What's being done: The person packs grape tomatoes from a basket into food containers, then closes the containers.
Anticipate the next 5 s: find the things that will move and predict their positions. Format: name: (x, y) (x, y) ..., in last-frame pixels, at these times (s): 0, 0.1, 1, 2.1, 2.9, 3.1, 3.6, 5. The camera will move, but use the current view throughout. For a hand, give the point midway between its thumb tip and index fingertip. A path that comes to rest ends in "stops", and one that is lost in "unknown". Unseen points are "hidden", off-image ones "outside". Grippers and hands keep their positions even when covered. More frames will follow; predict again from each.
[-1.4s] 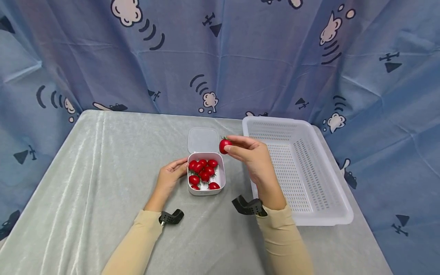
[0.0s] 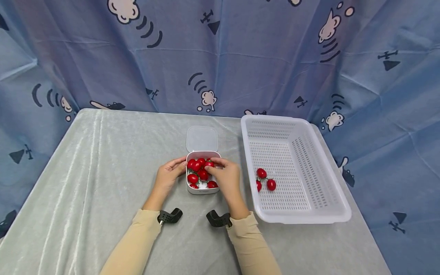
right hand: (216, 163) (215, 163) (215, 164) (260, 148) (271, 154) (273, 154) (271, 159) (267, 170)

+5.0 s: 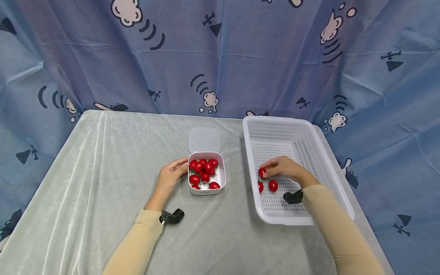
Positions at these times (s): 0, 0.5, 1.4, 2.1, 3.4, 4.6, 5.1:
red grape tomato: (263, 173) (263, 162) (249, 151) (232, 153) (203, 166) hidden (206, 186)
right hand: (269, 171) (270, 161) (257, 150) (239, 150) (209, 165) (206, 173) (228, 159)

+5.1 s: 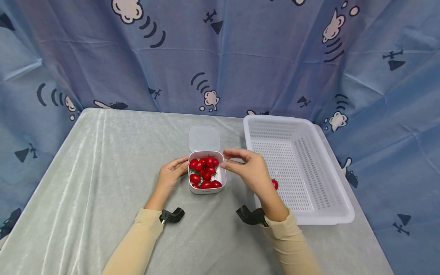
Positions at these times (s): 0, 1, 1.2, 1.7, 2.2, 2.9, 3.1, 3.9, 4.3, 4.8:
red grape tomato: (275, 184) (275, 184) (275, 184) (275, 184) (274, 185) (271, 187) (271, 187) (271, 174) (265, 162) (243, 152)
right hand: (229, 159) (271, 166) (275, 168) (279, 175) (278, 179) (276, 182) (276, 183) (276, 170) (272, 157) (252, 147)

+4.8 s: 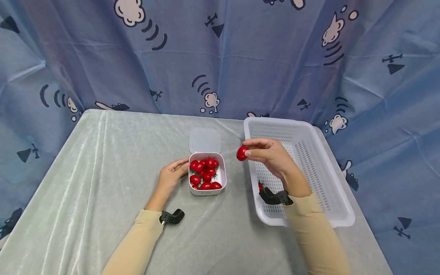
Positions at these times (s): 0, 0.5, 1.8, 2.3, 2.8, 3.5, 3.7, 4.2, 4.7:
red grape tomato: (243, 154) (226, 152) (201, 169) (201, 177) stops
right hand: (252, 149) (236, 147) (211, 166) (209, 169) (229, 159) (264, 156) (269, 159) (271, 161) (268, 175)

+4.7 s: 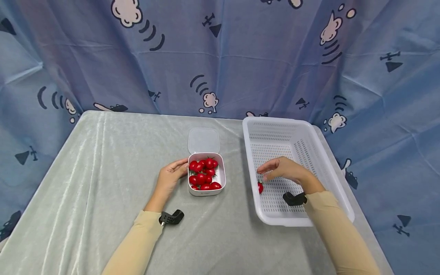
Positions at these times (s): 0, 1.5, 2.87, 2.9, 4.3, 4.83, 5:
red grape tomato: (261, 188) (260, 187) (231, 158) (229, 158) (206, 165) (209, 172) (209, 172)
right hand: (267, 175) (265, 188) (239, 156) (238, 156) (216, 164) (222, 156) (225, 147)

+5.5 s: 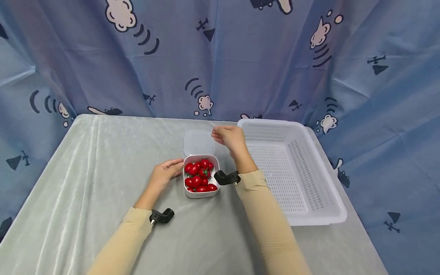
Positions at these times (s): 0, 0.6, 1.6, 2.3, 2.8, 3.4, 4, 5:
translucent square container lid: (199, 142) (199, 142) (200, 143) (196, 143) (196, 136) (200, 136) (205, 149) (203, 165)
left hand: (192, 161) (189, 139) (192, 141) (189, 141) (187, 133) (190, 133) (192, 149) (192, 164)
right hand: (222, 129) (224, 139) (223, 146) (219, 143) (219, 138) (225, 139) (231, 153) (227, 167)

